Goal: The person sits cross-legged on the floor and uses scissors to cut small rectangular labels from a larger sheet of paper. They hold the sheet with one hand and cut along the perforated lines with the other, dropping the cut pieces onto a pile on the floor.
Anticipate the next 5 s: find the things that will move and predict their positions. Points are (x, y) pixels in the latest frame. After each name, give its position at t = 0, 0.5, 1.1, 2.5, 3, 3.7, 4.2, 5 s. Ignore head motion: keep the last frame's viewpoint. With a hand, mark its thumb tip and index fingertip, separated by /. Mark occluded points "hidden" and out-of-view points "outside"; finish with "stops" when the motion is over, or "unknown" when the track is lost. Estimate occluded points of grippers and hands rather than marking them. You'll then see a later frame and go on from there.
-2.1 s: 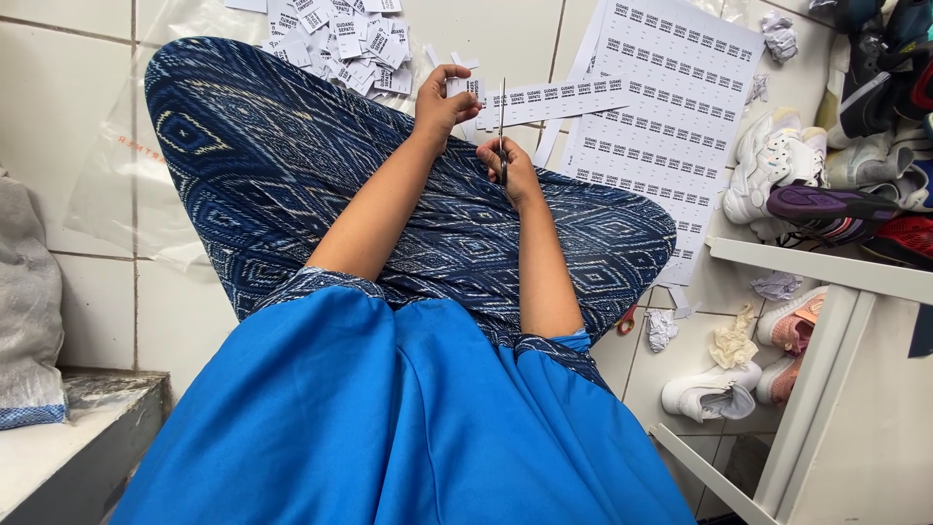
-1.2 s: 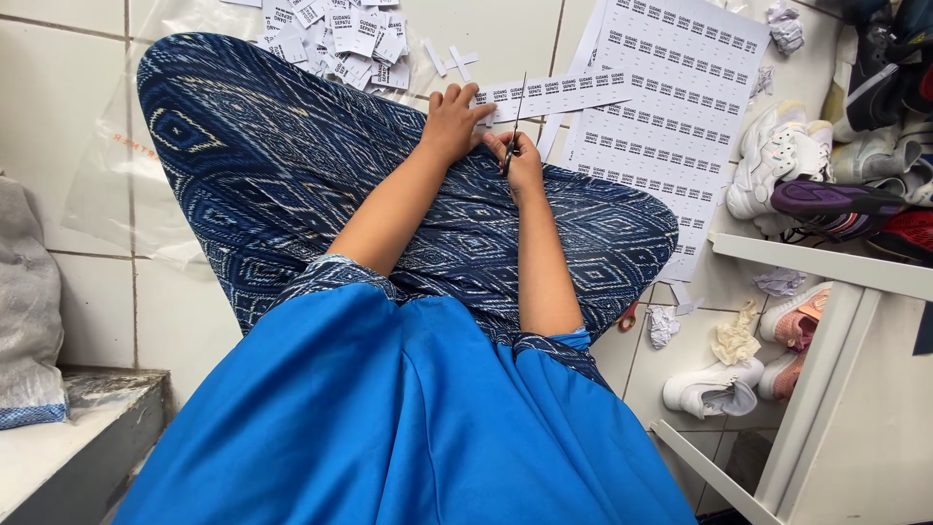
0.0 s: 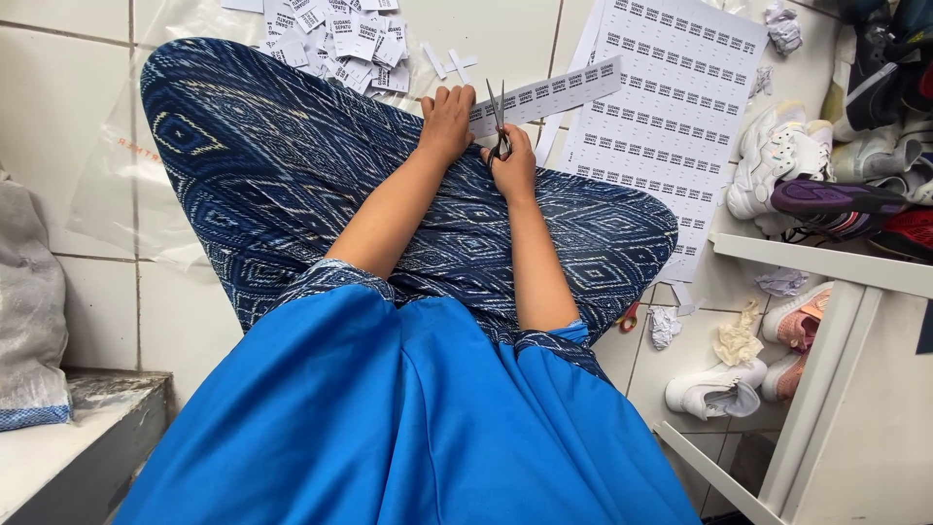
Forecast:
black-handled scissors: (500, 130) (520, 134) (527, 136) (538, 113) (554, 107) (546, 114) (538, 121) (552, 106)
paper strip of printed labels: (545, 96) (531, 84) (524, 82) (496, 50) (498, 64) (496, 61) (500, 59) (517, 46)
left hand: (467, 135)/(472, 105) (464, 93)/(464, 82) (459, 99)/(457, 80) (468, 79)/(465, 65) (472, 89)/(470, 77) (472, 82)/(468, 70) (481, 75)/(480, 63) (496, 67)/(495, 53)
right hand: (482, 149)/(499, 123) (488, 138)/(509, 122) (496, 144)/(519, 125) (509, 110)/(540, 101) (517, 101)/(557, 96) (487, 106)/(547, 105) (492, 98)/(522, 112) (527, 96)/(533, 102)

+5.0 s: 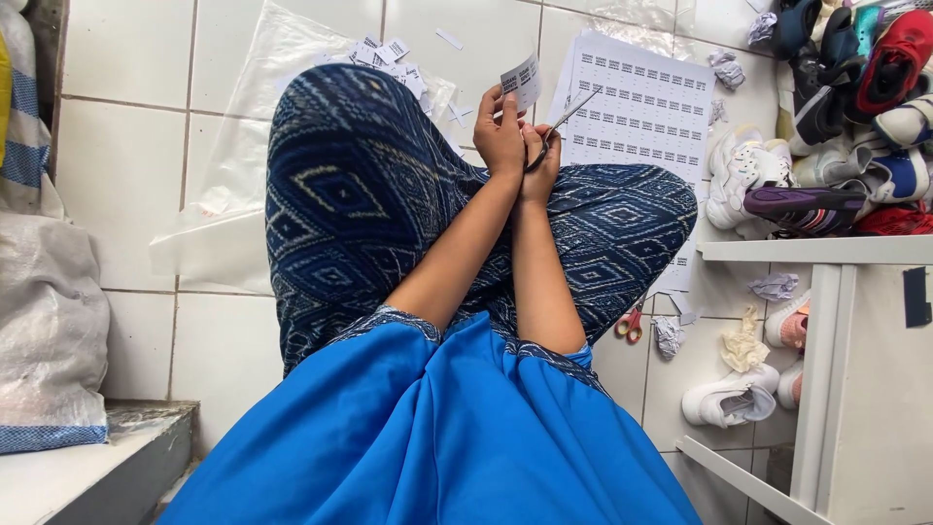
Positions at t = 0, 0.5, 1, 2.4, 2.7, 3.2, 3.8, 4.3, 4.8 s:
black-handled scissors: (551, 133) (532, 144) (490, 157) (486, 161) (485, 163) (485, 160) (485, 154) stops
paper strip of printed labels: (520, 83) (511, 88) (494, 97) (472, 81) (473, 86) (490, 100) (496, 108) (502, 113) (504, 113)
left hand: (502, 106)/(500, 96) (490, 103)/(491, 94) (453, 112)/(444, 93) (449, 98)/(440, 70) (445, 103)/(432, 73) (460, 106)/(451, 75) (464, 106)/(465, 85) (469, 111)/(470, 89) (472, 110)/(471, 86)
right hand: (529, 126)/(535, 131) (512, 140)/(516, 134) (471, 163)/(480, 148) (469, 170)/(470, 162) (464, 166)/(466, 155) (467, 171)/(467, 159) (472, 166)/(468, 161) (475, 162)/(468, 157) (478, 160)/(470, 153)

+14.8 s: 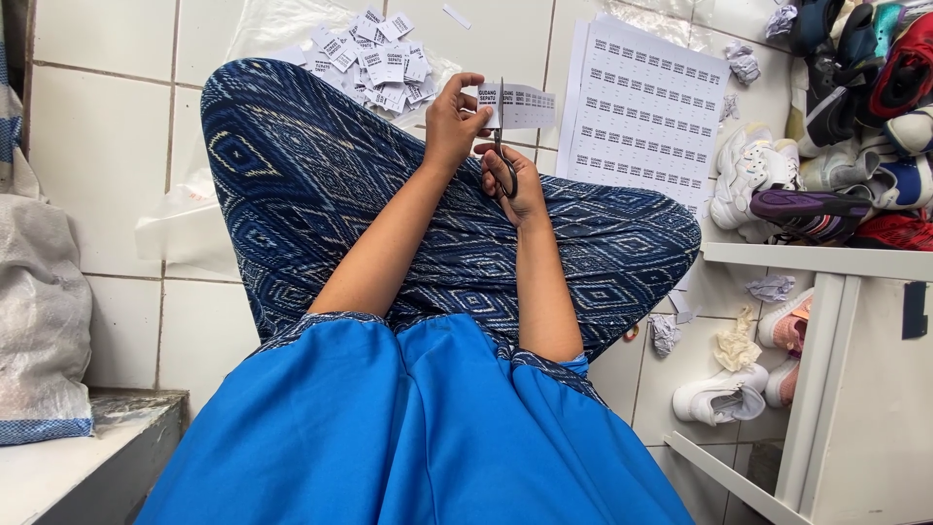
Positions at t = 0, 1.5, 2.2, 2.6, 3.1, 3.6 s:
paper strip of printed labels: (519, 106) (529, 121) (541, 125) (513, 135) stops
small cut paper label: hidden hidden (490, 111) (392, 64) stops
left hand: (491, 107)/(484, 84) (498, 124)/(493, 101) (490, 116)/(486, 92) (429, 100)/(376, 58) (470, 158)/(462, 138) (446, 120)/(457, 113)

